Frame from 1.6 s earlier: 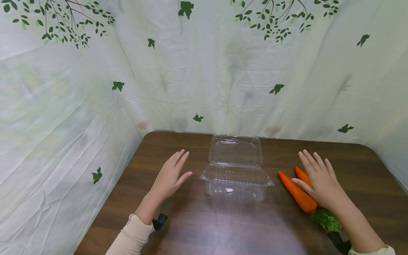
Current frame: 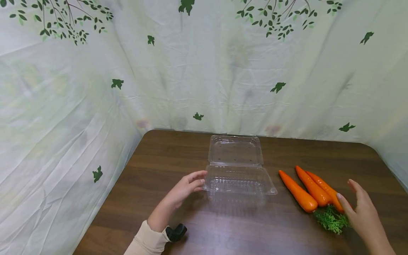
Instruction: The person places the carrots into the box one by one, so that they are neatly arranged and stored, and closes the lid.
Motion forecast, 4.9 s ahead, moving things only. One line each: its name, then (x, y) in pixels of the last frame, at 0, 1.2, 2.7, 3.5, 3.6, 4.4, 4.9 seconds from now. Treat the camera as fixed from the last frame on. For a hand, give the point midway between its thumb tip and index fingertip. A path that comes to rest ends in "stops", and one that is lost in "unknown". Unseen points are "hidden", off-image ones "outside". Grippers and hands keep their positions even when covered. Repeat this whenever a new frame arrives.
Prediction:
clear plastic clamshell box: (237, 172) (238, 180) stops
orange carrot with green leaves: (327, 190) (333, 193) (316, 172) (264, 171) (258, 172) (237, 179) (236, 180)
left hand: (200, 177) (199, 191) stops
right hand: (338, 185) (336, 199) (323, 181) (271, 176) (265, 176) (243, 180) (240, 181)

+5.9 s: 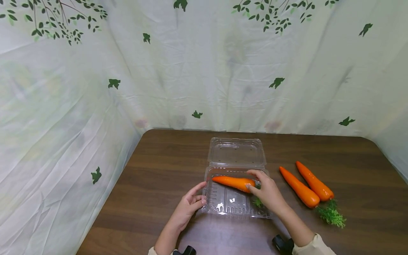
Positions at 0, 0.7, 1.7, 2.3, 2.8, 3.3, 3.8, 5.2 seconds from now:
orange carrot with green leaves: (316, 183) (316, 183) (316, 183) (316, 183) (316, 183) (316, 183) (314, 181) (325, 170)
right hand: (240, 179) (244, 175) (279, 169) (302, 174) (315, 179) (324, 184) (321, 188) (329, 182)

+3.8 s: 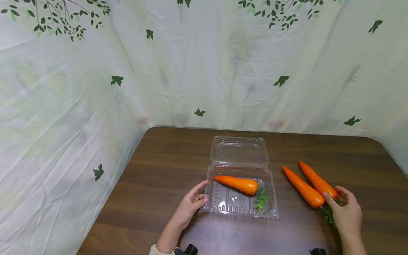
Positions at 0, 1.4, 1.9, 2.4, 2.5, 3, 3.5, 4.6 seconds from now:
orange carrot with green leaves: (319, 182) (332, 172) (326, 166) (302, 164) (296, 164) (269, 169) (250, 177) (237, 187)
right hand: (325, 189) (333, 182) (329, 179) (307, 174) (302, 174) (275, 176) (255, 181) (240, 188)

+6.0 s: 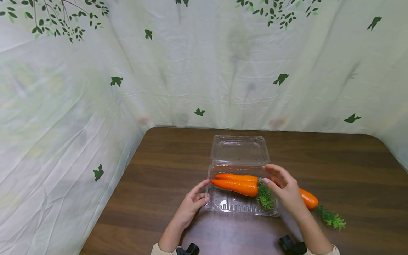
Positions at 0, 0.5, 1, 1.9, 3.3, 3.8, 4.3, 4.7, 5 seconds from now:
orange carrot with green leaves: (307, 198) (307, 198) (307, 198) (307, 198) (304, 184) (299, 180) (283, 176) (269, 178) (257, 182)
right hand: (260, 173) (279, 173) (293, 183) (305, 193) (309, 192) (305, 187) (291, 183) (276, 184) (265, 185)

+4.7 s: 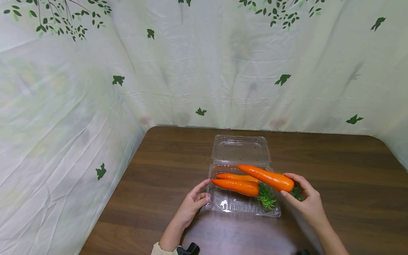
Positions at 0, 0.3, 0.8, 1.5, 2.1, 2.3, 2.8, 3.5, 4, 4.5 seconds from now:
orange carrot with green leaves: (270, 178) (258, 182) (245, 187) (238, 194) (239, 195) (239, 195) (242, 203) stops
right hand: (278, 184) (266, 185) (252, 188) (243, 194) (243, 194) (247, 188) (271, 185) (274, 200) (266, 190) (261, 187)

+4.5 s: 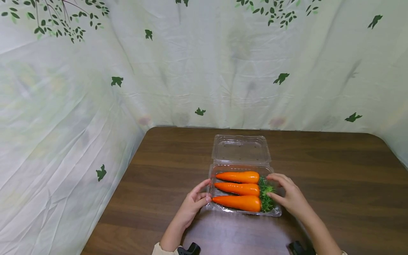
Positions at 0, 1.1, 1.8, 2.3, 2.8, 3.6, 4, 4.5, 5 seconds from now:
clear plastic clamshell box: (242, 176) (242, 175) (242, 175) (242, 176) (242, 173) (243, 170) (243, 172) (243, 179) (243, 186)
left hand: (204, 189) (199, 178) (201, 153) (207, 152) (207, 153) (206, 151) (206, 153) (203, 158) (203, 159)
right hand: (261, 186) (275, 166) (266, 151) (264, 154) (264, 153) (266, 154) (267, 157) (268, 162) (270, 163)

